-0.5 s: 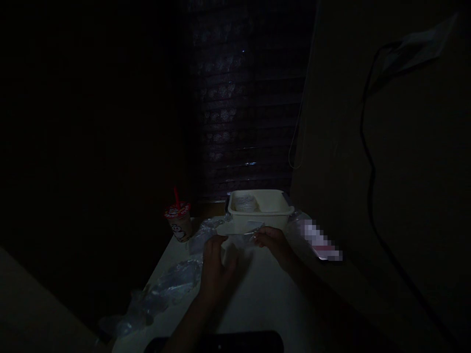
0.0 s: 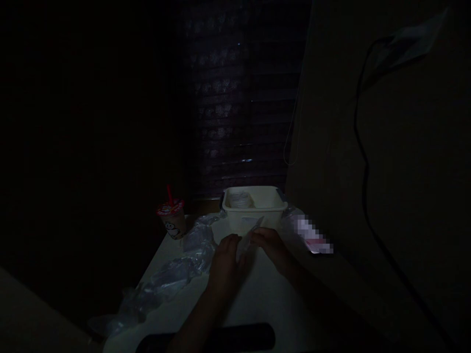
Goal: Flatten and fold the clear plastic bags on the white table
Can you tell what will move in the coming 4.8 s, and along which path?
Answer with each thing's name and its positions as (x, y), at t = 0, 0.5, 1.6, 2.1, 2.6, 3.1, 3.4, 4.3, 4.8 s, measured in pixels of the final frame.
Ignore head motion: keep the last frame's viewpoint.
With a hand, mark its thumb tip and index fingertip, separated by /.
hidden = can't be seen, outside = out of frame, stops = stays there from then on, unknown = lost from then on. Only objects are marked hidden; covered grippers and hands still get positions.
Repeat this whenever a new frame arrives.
clear plastic bag with handles: (245, 247) (241, 262) (253, 266) (260, 273) (259, 276) (254, 260) (251, 245) (256, 276) (257, 275)
left hand: (243, 254)/(244, 243) (237, 247)/(238, 251) (228, 259)/(223, 252) (242, 262)/(241, 243) (240, 246)/(244, 250) (229, 236)/(229, 240) (228, 221)/(230, 225) (228, 296)/(230, 282) (259, 324)/(256, 288)
right hand: (250, 232)/(252, 242) (248, 249)/(249, 254) (266, 238)/(265, 244) (259, 261)/(255, 254) (267, 270)/(255, 239) (272, 227)/(266, 230) (274, 216)/(264, 222) (294, 310)/(284, 304) (291, 313)/(276, 290)

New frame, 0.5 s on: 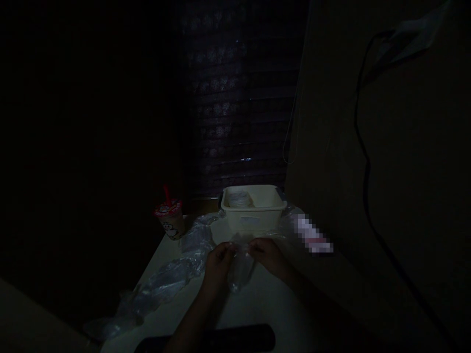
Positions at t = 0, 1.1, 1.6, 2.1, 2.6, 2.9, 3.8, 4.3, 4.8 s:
clear plastic bag with handles: (241, 263) (252, 267) (260, 274) (259, 277) (253, 261) (250, 245) (256, 276) stops
left hand: (236, 247)/(237, 251) (227, 259)/(222, 253) (242, 263)/(240, 243) (239, 246)/(244, 250) (228, 236)/(228, 240) (227, 220)/(229, 225) (227, 297)/(230, 283) (259, 325)/(256, 289) (259, 327)/(256, 288)
right hand: (247, 249)/(248, 255) (266, 238)/(265, 244) (259, 262)/(255, 254) (267, 270)/(255, 239) (272, 226)/(266, 230) (274, 215)/(264, 221) (295, 311)/(284, 304) (291, 314)/(276, 291) (290, 269)/(284, 253)

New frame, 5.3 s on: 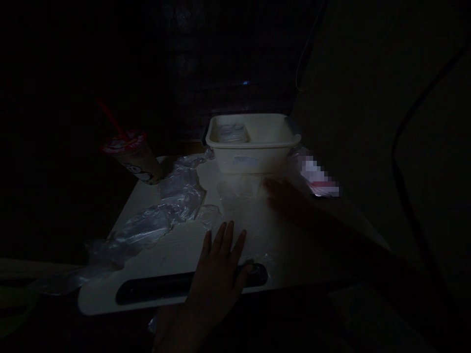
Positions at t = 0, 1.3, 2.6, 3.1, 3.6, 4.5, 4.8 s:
clear plastic bag with handles: (249, 222) (244, 233) stops
left hand: (248, 267)/(247, 234) (218, 236)/(218, 220) (220, 240)/(219, 219) (218, 238)/(219, 221) (220, 240)/(221, 221) (216, 239)/(217, 217) (216, 239)/(223, 227)
right hand: (267, 203)/(261, 188) (219, 206)/(219, 205) (217, 210)/(217, 209) (220, 204)/(218, 204) (215, 213)/(216, 211) (218, 203)/(217, 206) (218, 204)/(218, 207)

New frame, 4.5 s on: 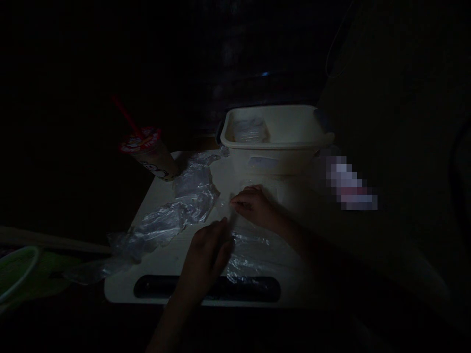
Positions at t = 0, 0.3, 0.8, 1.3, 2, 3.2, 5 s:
clear plastic bag with handles: (256, 243) (254, 241) (254, 241) (252, 239) (255, 241) (258, 240) (260, 224)
left hand: (228, 245)/(229, 221) (228, 244)/(235, 231) (228, 244)/(234, 233) (232, 246)/(236, 227) (234, 250)/(240, 229) (233, 288)/(231, 256) (218, 268)/(221, 260)
right hand: (231, 206)/(230, 208) (232, 206)/(231, 209) (230, 207)/(230, 210) (231, 207)/(231, 210) (233, 201)/(230, 201) (295, 254)/(297, 239) (307, 234)/(294, 218)

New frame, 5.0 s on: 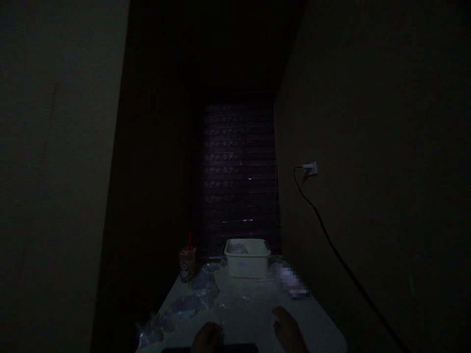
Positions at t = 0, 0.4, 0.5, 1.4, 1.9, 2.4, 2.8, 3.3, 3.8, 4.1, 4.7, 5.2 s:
clear plastic bag with handles: (247, 307) (246, 309) (247, 309) (248, 315) (248, 315) (249, 315) (257, 315) (253, 314) (250, 320) stops
left hand: (220, 333)/(221, 337) (223, 331)/(222, 337) (222, 331)/(222, 339) outside/(269, 348) outside/(270, 349) outside/(269, 340) (244, 308)/(245, 295) (253, 302)/(261, 293) (254, 299)/(258, 297) stops
right hand: (280, 325)/(271, 313) (273, 319)/(268, 306) (272, 318)/(267, 308) (281, 328)/(270, 294) (278, 330)/(268, 294) (278, 328)/(267, 293) (280, 324)/(271, 292) (276, 319)/(269, 294) (273, 312)/(272, 311) (270, 313)/(267, 306) (268, 313)/(265, 303) (271, 310)/(267, 302)

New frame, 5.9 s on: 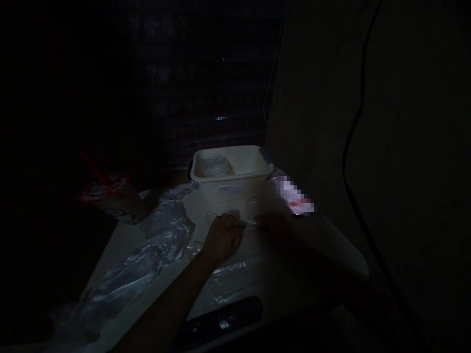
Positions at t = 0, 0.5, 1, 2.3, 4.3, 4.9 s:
left hand: (241, 233)/(245, 227) (240, 231)/(240, 225) (236, 229)/(240, 219) (247, 242)/(253, 233) unknown
right hand: (259, 225)/(254, 220) (263, 220)/(254, 215) (263, 227)/(256, 217) (262, 220)/(256, 210) (198, 231)/(198, 235) (211, 229)/(210, 228)

